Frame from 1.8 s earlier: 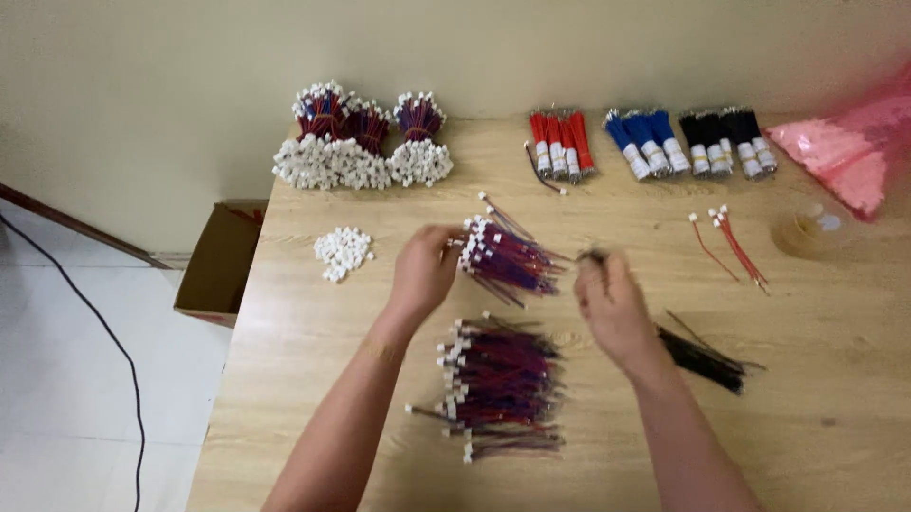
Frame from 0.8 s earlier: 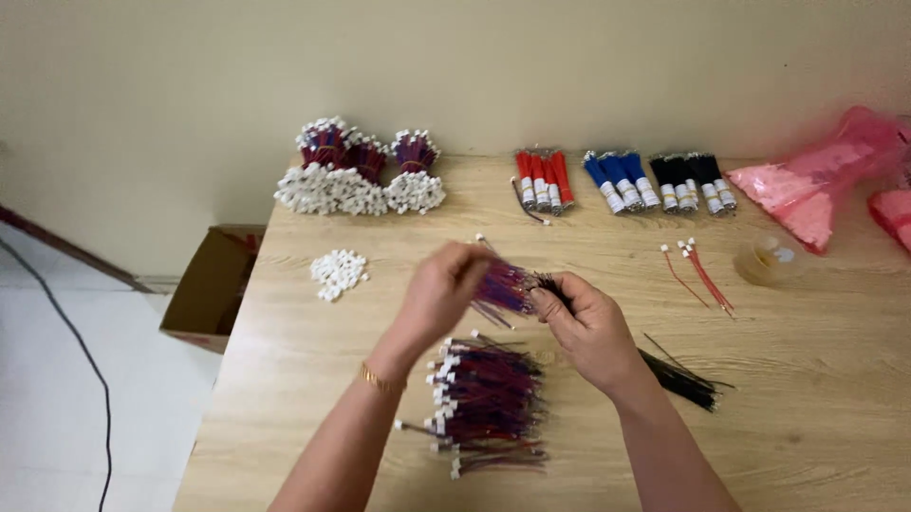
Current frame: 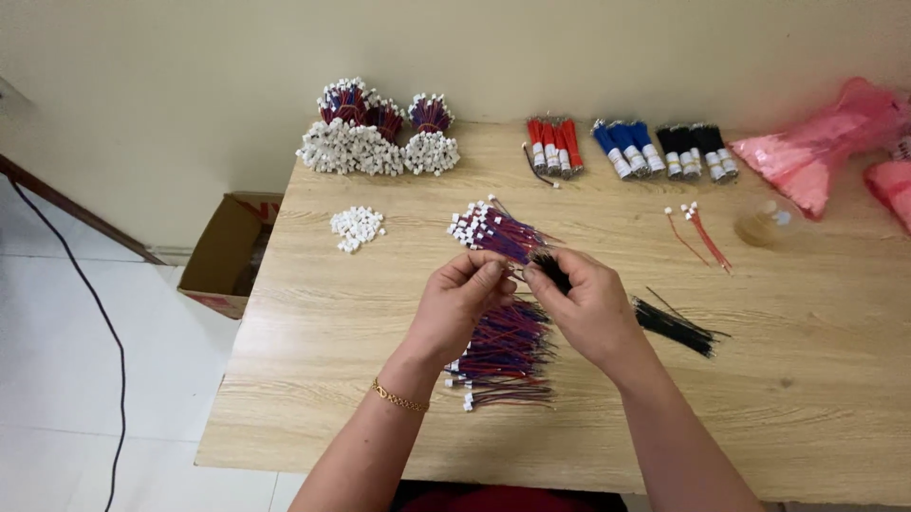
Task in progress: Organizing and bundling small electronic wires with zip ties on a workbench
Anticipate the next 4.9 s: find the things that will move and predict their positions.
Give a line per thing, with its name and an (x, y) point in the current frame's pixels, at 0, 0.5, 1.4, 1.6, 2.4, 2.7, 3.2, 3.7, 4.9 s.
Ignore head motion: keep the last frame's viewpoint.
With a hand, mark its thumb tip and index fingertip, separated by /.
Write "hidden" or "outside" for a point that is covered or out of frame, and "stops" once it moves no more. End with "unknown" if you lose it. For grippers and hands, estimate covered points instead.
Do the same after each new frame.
bunch of black wires: (552, 272) (543, 280) (539, 276) (539, 275) (535, 272) (529, 272) (595, 226) (579, 224) (547, 236)
red-blue wire with white connector: hidden hidden hidden hidden hidden hidden hidden (499, 209) (510, 237)
left hand: (496, 265)/(503, 264) (495, 264)/(502, 270) (494, 261)/(503, 269) (496, 261)/(503, 270) (495, 261)/(502, 270) (497, 264)/(504, 274) (489, 262)/(487, 261) (489, 197)/(495, 196) (514, 244)/(512, 223)
right hand: (523, 270)/(525, 264) (519, 280)/(525, 278) (520, 273)/(525, 274) (519, 273)/(525, 274) (515, 271)/(520, 272) (511, 271)/(515, 268) (581, 223)/(566, 238) (567, 224)/(564, 239) (518, 238)/(519, 237)

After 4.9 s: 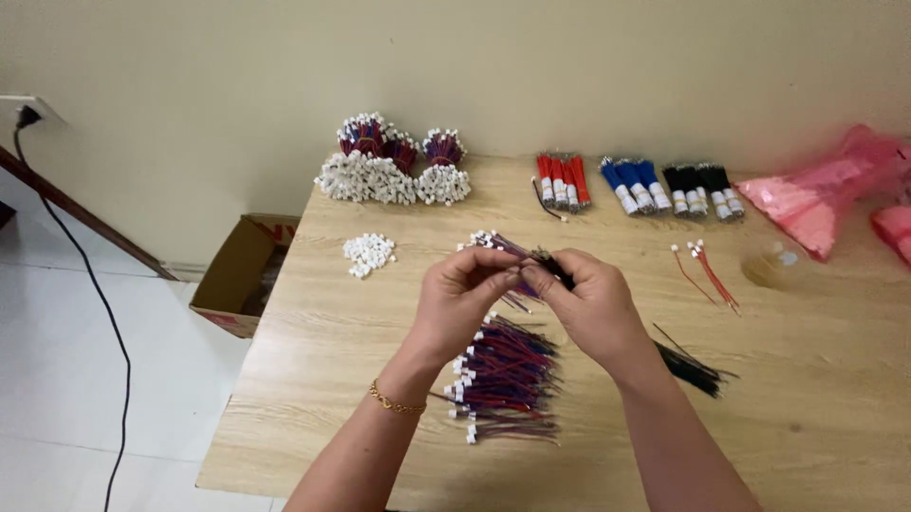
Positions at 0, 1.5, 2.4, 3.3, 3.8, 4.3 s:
bunch of black wires: (554, 269) (538, 300) (551, 306) (540, 304) (582, 272) (586, 255)
red-blue wire with white connector: (518, 269) (517, 311) (517, 316) (514, 315) (519, 321) hidden
left hand: (522, 276)/(520, 256) (510, 303)/(512, 300) (498, 306)/(508, 300) (499, 308)/(504, 302) (490, 313)/(493, 306) (494, 223)/(499, 221)
right hand: (526, 270)/(527, 269) (531, 306)/(521, 301) (529, 322)/(537, 317) (521, 314)/(528, 316) (569, 275)/(554, 288) (582, 255)/(573, 265)

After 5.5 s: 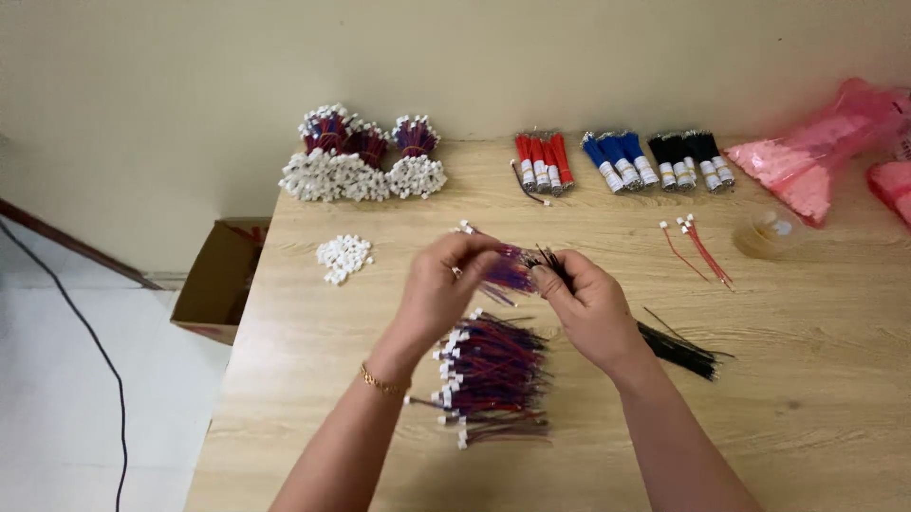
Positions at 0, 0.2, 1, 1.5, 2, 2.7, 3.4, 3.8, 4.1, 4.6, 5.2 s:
bunch of black wires: (555, 267) (545, 297) (537, 327) (531, 319) (516, 320) (559, 257) (551, 266) (542, 304) (546, 315) (537, 326) (524, 324)
red-blue wire with white connector: (495, 259) (513, 294) (495, 326) (499, 325) (494, 320) hidden hidden hidden hidden hidden hidden
red-blue wire with white connector: hidden hidden hidden hidden hidden (501, 243) (501, 258) (508, 305) (503, 317) stops
left hand: (500, 252)/(505, 242) (503, 293)/(507, 285) (477, 319)/(488, 314) (480, 316)/(490, 311) (483, 316)/(491, 311) (486, 243)/(484, 235) (498, 260)/(502, 249) (498, 304)/(498, 295) (487, 315)/(491, 300) (479, 314)/(488, 304) (482, 308)/(493, 301)
right hand: (537, 266)/(534, 272) (523, 297)/(522, 294) (507, 333)/(512, 331) (510, 333)/(517, 331) (499, 323)/(506, 325) (551, 259)/(545, 273) (526, 265)/(528, 277) (516, 305)/(517, 306) (521, 319)/(524, 320) (513, 330)/(519, 326) (518, 329)/(516, 320)

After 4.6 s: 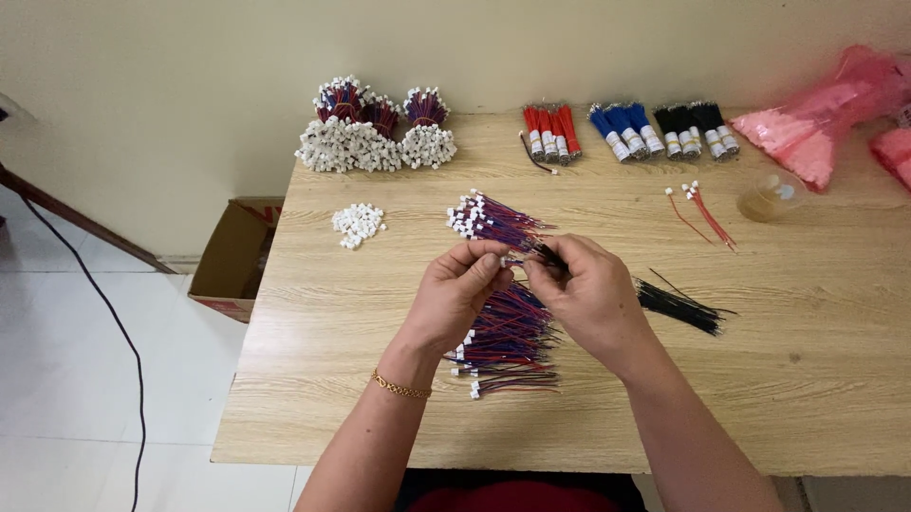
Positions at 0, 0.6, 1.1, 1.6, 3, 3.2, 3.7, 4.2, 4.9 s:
bunch of black wires: (551, 259) (537, 261) (543, 259) (539, 253) (498, 310) (493, 306) (543, 244) (549, 224) (531, 243)
red-blue wire with white connector: (514, 263) (514, 263) (515, 262) (512, 262) (500, 281) (495, 296) hidden hidden hidden
red-blue wire with white connector: hidden hidden hidden hidden hidden hidden hidden (494, 201) (509, 243)
left hand: (494, 258)/(503, 250) (497, 250)/(508, 246) (503, 253)/(510, 248) (501, 254)/(506, 250) (471, 271)/(474, 265) (469, 287)/(474, 281) (475, 192)/(476, 182) (471, 191)/(476, 188) (502, 244)/(506, 238)
right hand: (528, 263)/(534, 261) (532, 266)/(531, 256) (527, 263)/(529, 254) (521, 259)/(522, 257) (492, 324)/(494, 301) (494, 321)/(497, 308) (543, 251)/(536, 254) (548, 229)/(541, 234) (524, 244)/(515, 244)

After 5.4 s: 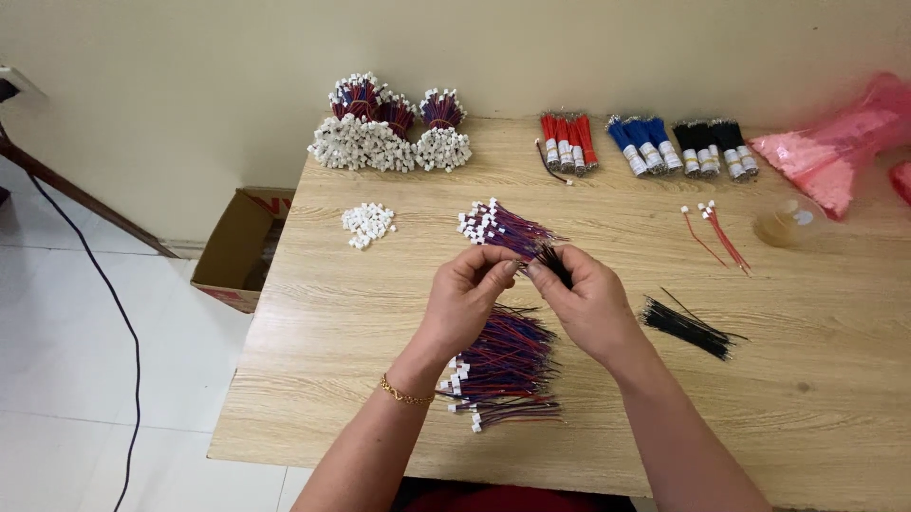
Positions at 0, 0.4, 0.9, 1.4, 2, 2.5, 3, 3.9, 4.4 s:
bunch of black wires: (555, 265) (565, 256) (560, 267) (555, 269) (544, 271) (598, 222) (582, 231) (559, 259) (559, 271)
red-blue wire with white connector: hidden hidden hidden hidden hidden hidden (504, 208) (528, 257) (511, 270)
left hand: (515, 263)/(518, 256) (514, 268)/(518, 264) (507, 268)/(509, 256) (504, 272)/(510, 261) (514, 281)/(517, 273) (486, 254)/(483, 255) (491, 195)/(496, 201) (524, 252)/(525, 244) (492, 260)/(497, 248)
right hand: (530, 262)/(529, 262) (543, 258)/(541, 270) (531, 270)/(537, 265) (533, 276)/(538, 270) (527, 278)/(534, 275) (589, 225)/(576, 235) (581, 234)/(574, 247) (535, 258)/(534, 252) (534, 275)/(535, 272)

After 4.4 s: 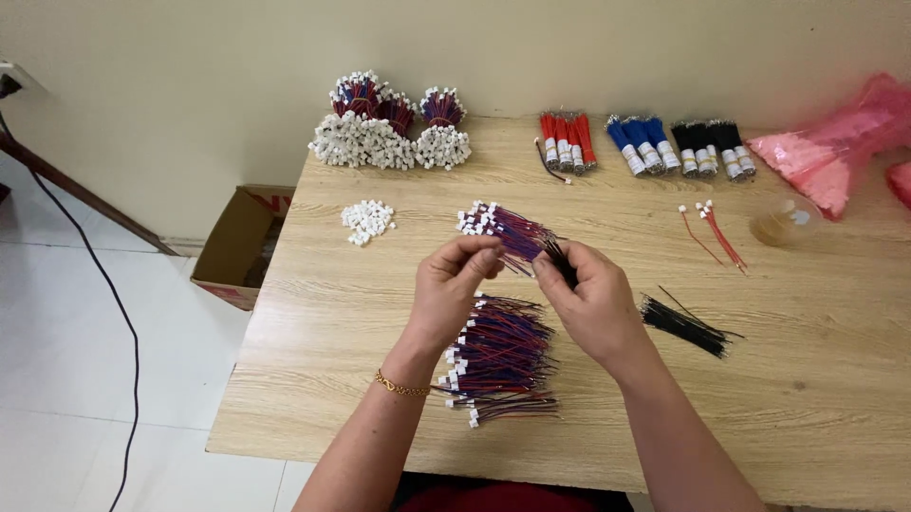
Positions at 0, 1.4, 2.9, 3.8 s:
bunch of black wires: (559, 262) (557, 260) (578, 224) (559, 255)
red-blue wire with white connector: hidden hidden (513, 216) (537, 256)
left hand: (493, 251)/(498, 239) (515, 264)/(511, 251) (502, 199)/(496, 199) (535, 250)/(534, 246)
right hand: (535, 265)/(536, 263) (541, 261)/(550, 260) (577, 229)/(569, 240) (549, 254)/(543, 259)

